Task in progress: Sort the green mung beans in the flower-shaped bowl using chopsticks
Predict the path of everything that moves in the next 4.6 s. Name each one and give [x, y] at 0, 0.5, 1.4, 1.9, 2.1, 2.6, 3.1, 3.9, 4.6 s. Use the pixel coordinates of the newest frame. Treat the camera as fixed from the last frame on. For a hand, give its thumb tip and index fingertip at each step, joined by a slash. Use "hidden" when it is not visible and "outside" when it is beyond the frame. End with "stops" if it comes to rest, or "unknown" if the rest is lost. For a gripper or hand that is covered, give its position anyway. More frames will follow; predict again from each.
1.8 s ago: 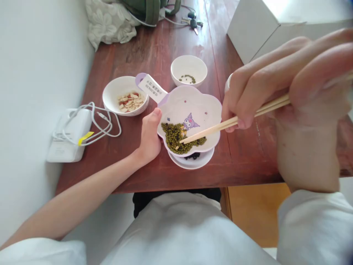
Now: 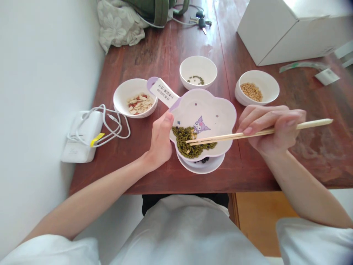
pair of wooden chopsticks: [259, 132] [258, 135] [248, 134] [247, 134] [247, 133] [252, 130] [256, 129] [249, 132] [249, 132]
left hand: [173, 109]/[175, 128] [172, 110]/[172, 131] [172, 110]/[171, 133] [173, 111]/[171, 134] [173, 112]/[172, 134] stops
right hand: [297, 113]/[254, 140] [280, 123]/[248, 141] [269, 121]/[241, 137] [270, 117]/[242, 136] [272, 115]/[242, 136] [285, 109]/[249, 132] [285, 110]/[250, 135] [278, 112]/[247, 134] [280, 115]/[246, 134]

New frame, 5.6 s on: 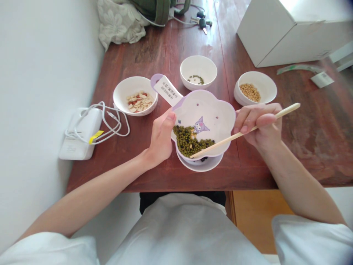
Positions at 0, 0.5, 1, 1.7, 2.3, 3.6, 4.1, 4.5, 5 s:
pair of wooden chopsticks: [245, 132] [248, 131] [246, 132] [247, 132] [246, 132] [275, 120] [261, 131] [266, 126] [261, 128]
right hand: [272, 119]/[242, 135] [269, 120]/[241, 134] [268, 122]/[241, 135] [271, 121]/[241, 135] [272, 117]/[243, 134] [305, 98]/[267, 124] [263, 144]/[240, 141] [282, 129]/[249, 136] [280, 128]/[246, 136]

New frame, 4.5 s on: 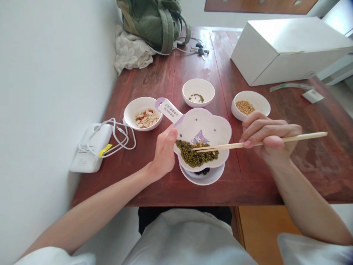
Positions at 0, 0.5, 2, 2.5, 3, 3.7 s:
pair of wooden chopsticks: [260, 143] [256, 144] [270, 138] [263, 144] [252, 143] [247, 139]
right hand: [271, 146]/[247, 151] [271, 145]/[244, 150] [283, 134]/[255, 142] [272, 143]/[250, 148] [260, 139]/[240, 145] [268, 122]/[245, 139]

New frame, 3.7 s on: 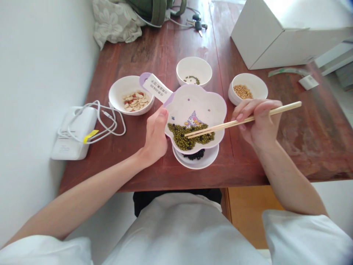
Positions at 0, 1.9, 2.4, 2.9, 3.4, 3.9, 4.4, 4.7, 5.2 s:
pair of wooden chopsticks: [243, 121] [233, 119] [233, 121] [250, 125] [249, 129] [246, 130] [247, 131] [247, 132] [243, 131]
right hand: [267, 101]/[240, 122] [254, 108]/[227, 119] [256, 106]/[225, 119] [285, 106]/[242, 128] [273, 117]/[239, 136] [263, 121]/[236, 135] [267, 124]/[235, 136] [275, 123]/[237, 137] [270, 122]/[234, 136]

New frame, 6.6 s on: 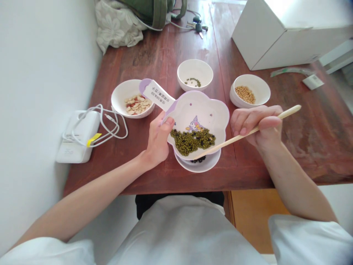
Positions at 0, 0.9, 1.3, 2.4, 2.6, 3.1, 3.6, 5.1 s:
pair of wooden chopsticks: [247, 133] [266, 125] [259, 125] [247, 134] stops
left hand: [172, 115]/[183, 113] [170, 115]/[182, 118] [171, 116]/[184, 119] [171, 115]/[184, 119] [171, 114]/[184, 118] [172, 113]/[182, 120] [172, 113]/[179, 127] [173, 116]/[184, 120]
right hand: [277, 122]/[242, 137] [284, 110]/[252, 131] [284, 114]/[249, 131] [269, 134]/[236, 138] [275, 131]/[240, 138] [277, 130]/[241, 136] [274, 129]/[240, 137] [266, 125]/[239, 135]

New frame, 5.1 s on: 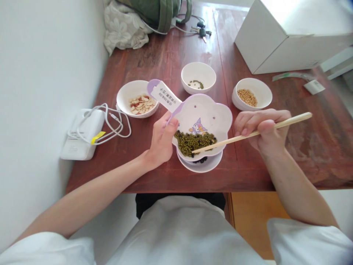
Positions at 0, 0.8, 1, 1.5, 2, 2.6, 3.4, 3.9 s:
pair of wooden chopsticks: [252, 135] [248, 135] [249, 135] [249, 136] [246, 137] [245, 138] stops
right hand: [268, 127]/[242, 137] [262, 129]/[240, 138] [264, 130]/[241, 139] [266, 130]/[242, 139] [267, 132]/[240, 141] [265, 131]/[239, 140] [264, 130]/[239, 139] [260, 129]/[238, 139]

